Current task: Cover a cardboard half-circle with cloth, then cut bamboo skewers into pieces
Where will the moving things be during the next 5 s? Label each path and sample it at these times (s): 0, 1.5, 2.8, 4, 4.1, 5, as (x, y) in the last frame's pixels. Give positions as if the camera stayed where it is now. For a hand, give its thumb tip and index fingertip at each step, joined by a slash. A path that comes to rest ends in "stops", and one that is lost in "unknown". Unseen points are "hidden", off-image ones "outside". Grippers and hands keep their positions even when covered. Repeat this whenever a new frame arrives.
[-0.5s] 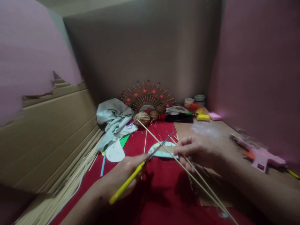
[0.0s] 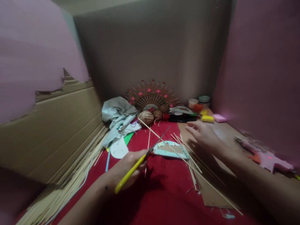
scissors with yellow and red handles: (148, 153) (156, 161) (157, 163) (135, 144) stops
bamboo skewer: (183, 159) (177, 155) (178, 155) (202, 166) (203, 166) (207, 165)
left hand: (145, 167)/(148, 168) (157, 172)/(164, 153) (152, 174)/(164, 158) (167, 138)/(162, 140) (167, 141)/(161, 144) (140, 168)/(135, 179)
right hand: (183, 129)/(186, 132) (179, 157)/(176, 162) (179, 155)/(179, 160) (181, 147)/(181, 152) (181, 147)/(181, 152) (188, 130)/(189, 130)

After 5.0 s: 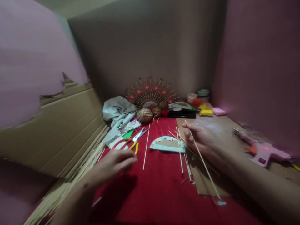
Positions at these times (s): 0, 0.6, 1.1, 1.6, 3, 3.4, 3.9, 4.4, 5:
bamboo skewer: (202, 157) (199, 160) (200, 160) (183, 154) (167, 134) (165, 133) (166, 138) hidden hidden
bamboo skewer: (146, 146) (145, 146) hidden hidden (167, 100) (161, 104) (166, 110) (177, 104) (178, 152)
left hand: (136, 162)/(133, 172) (149, 146)/(148, 144) unknown
right hand: (183, 125)/(184, 125) (181, 128)/(180, 130) (180, 128)/(180, 130) (181, 124)/(182, 125) (164, 135)/(162, 133) (163, 139)/(160, 137) (163, 139)/(162, 140) (167, 143)/(168, 140) (173, 132)/(174, 136)

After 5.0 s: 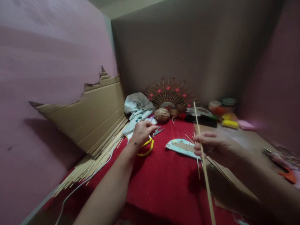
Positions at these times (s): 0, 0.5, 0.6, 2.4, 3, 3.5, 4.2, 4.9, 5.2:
scissors with yellow and red handles: (151, 137) (151, 137) (151, 137) (163, 138) (173, 149) (174, 149) (177, 150) (176, 150) (174, 151)
bamboo skewer: hidden (199, 151) (199, 152) (204, 147) hidden hidden hidden hidden hidden
bamboo skewer: (203, 156) (197, 159) (197, 160) (205, 146) (203, 156) (201, 156) (202, 159) (200, 160) (200, 160)
left hand: (158, 127)/(155, 130) (152, 121)/(148, 128) (152, 119)/(148, 127) (159, 142)/(170, 138) (167, 157)/(183, 148) (167, 157)/(184, 144) (170, 158)/(189, 143) (167, 165)/(185, 141) (168, 162)/(184, 145)
right hand: (198, 136)/(198, 140) (191, 144)/(191, 148) (191, 145)/(191, 148) (205, 148)/(199, 151) (212, 167)/(203, 169) (207, 165)/(201, 168) (208, 167)/(203, 171) (206, 168)/(202, 171) (203, 169)/(200, 170)

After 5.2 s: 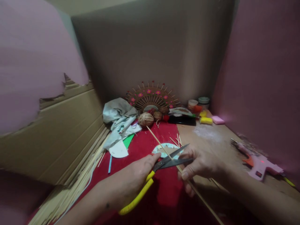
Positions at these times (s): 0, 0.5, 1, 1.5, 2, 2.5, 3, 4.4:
scissors with yellow and red handles: (157, 166) (154, 168) (154, 168) (157, 169) (140, 152) (139, 145) stops
bamboo skewer: (181, 171) (180, 172) (181, 169) (183, 170) (186, 160) (181, 165) (184, 165) (194, 156)
left hand: (153, 178)/(167, 155) (150, 175)/(160, 169) (155, 176)/(167, 169) (154, 183)/(163, 173) (143, 161)/(148, 153) (156, 142)/(157, 132) (167, 145)/(167, 142) outside
right hand: (184, 180)/(182, 180) (180, 177)/(184, 181) (183, 177)/(182, 181) (187, 178)/(186, 186) (184, 163)/(182, 168) (181, 165)/(179, 169) (183, 163)/(180, 168) (185, 137)/(187, 139)

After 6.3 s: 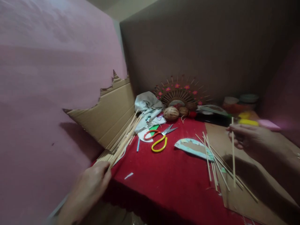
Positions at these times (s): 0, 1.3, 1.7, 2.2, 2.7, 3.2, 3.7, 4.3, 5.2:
scissors with yellow and red handles: (164, 133) (164, 133) (164, 133) (164, 133) (164, 133) (164, 133) (164, 133) (164, 133) (152, 129)
bamboo skewer: (233, 152) (214, 131) (208, 137) hidden hidden hidden hidden hidden hidden
small bunch of bamboo skewers: (123, 142) (175, 139) stops
bamboo skewer: hidden (242, 101) (231, 112) (211, 106) (203, 117) (200, 119) (203, 115) (204, 125) (212, 162)
left hand: (109, 169)/(110, 175) (194, 158)/(197, 161) (191, 166)/(196, 173) (195, 167)/(199, 173) (196, 167)/(197, 172) (197, 170)/(196, 176) (193, 169)/(196, 168) (182, 152)/(186, 150) (152, 135)/(146, 131)
right hand: (229, 126)/(229, 131) (209, 131)/(211, 136) (205, 136)/(202, 136) (206, 140)/(201, 141) (200, 140)/(199, 145) (198, 144)/(200, 152) (198, 142)/(199, 149) (199, 143)/(201, 151) (206, 156)/(208, 160)

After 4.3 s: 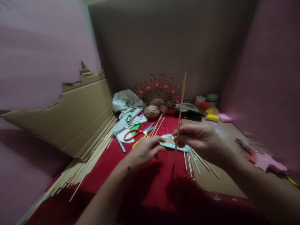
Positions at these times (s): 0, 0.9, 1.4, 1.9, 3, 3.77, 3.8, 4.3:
scissors with yellow and red handles: (144, 133) (133, 129) (140, 146) (155, 152) (161, 152) (153, 140) (153, 138) (156, 137)
bamboo skewer: (180, 121) (187, 153) (190, 153) (189, 154) (189, 159) (188, 154) (186, 152) (184, 142)
left hand: (163, 148)/(166, 146) (133, 136)/(127, 131) (140, 152)/(148, 142) (151, 157)/(164, 145) (162, 153)/(175, 153) (149, 151)/(155, 150) (148, 150)/(153, 149) (152, 148)/(159, 146)
right hand: (176, 138)/(178, 145) (182, 149)/(184, 151) (192, 153)/(190, 154) (195, 167)/(191, 166) (198, 171)/(193, 169) (186, 135)/(186, 139) (185, 132)/(187, 136) (174, 135)/(174, 136)

